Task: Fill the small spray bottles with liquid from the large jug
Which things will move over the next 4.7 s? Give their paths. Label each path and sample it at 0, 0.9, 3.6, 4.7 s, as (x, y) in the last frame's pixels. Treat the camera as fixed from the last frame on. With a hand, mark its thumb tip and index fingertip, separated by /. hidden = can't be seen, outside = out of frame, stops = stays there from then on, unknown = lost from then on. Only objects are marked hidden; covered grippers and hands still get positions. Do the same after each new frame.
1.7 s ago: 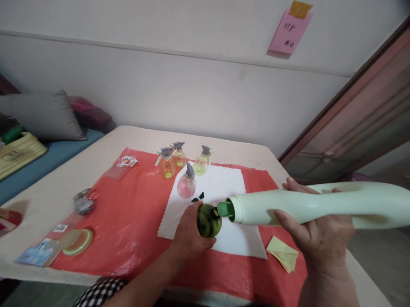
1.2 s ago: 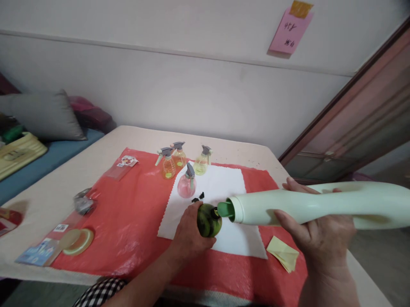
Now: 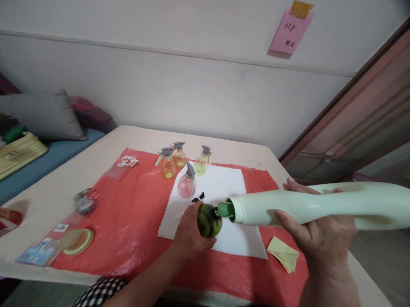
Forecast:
large pale green detergent jug: (325, 206) (326, 205) (283, 201) (236, 183)
round dark green bottle: (209, 221) (210, 221) (205, 215) (173, 193)
left hand: (211, 239)/(202, 203) (211, 239)/(201, 203) (213, 233)/(200, 200) (182, 197)/(166, 182)
right hand: (276, 205)/(288, 182) (273, 206)/(287, 182) (299, 197)/(284, 185) (269, 179)/(252, 173)

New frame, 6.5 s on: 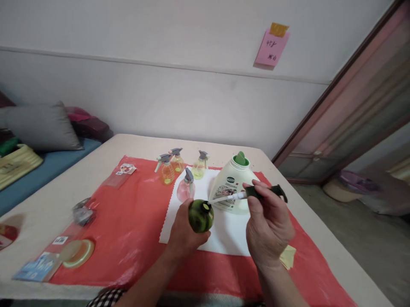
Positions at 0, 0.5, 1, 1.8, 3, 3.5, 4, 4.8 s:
black pump head with tube: hidden (204, 198) (188, 201) (192, 199) (197, 199) (197, 199) (202, 197) (202, 197)
right hand: (250, 197)/(256, 188) (209, 205)/(203, 206) (206, 208)/(210, 212) (207, 205)/(205, 195) (207, 207)/(208, 196) (211, 205)/(201, 197) (204, 207)/(204, 196) (204, 208)/(203, 199)

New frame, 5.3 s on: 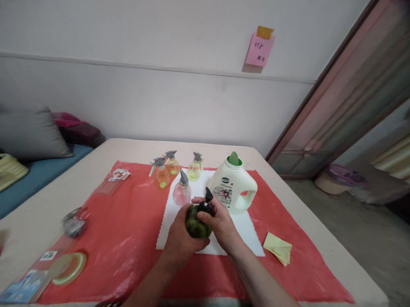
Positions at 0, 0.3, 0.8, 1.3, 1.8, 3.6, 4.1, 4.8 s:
round dark green bottle: (199, 222) (199, 222) (200, 224) (197, 223) (235, 224) (266, 179) stops
black pump head with tube: (207, 200) (208, 201) (208, 199) (206, 199) (237, 189) (273, 167) stops
pink spray bottle: (182, 191) (182, 191) (182, 191) (182, 191) (182, 191) (182, 191) (186, 194) (194, 201)
left hand: (206, 239)/(195, 205) (205, 237)/(194, 204) (207, 233)/(193, 205) (207, 232)/(190, 206) (208, 233)/(189, 199) (172, 194)/(165, 189) unknown
right hand: (198, 212)/(196, 201) (201, 214)/(195, 202) (199, 213)/(197, 205) (195, 212)/(196, 209) (225, 203)/(226, 200) (266, 184)/(265, 183) (203, 201)/(203, 199) (207, 197)/(201, 195)

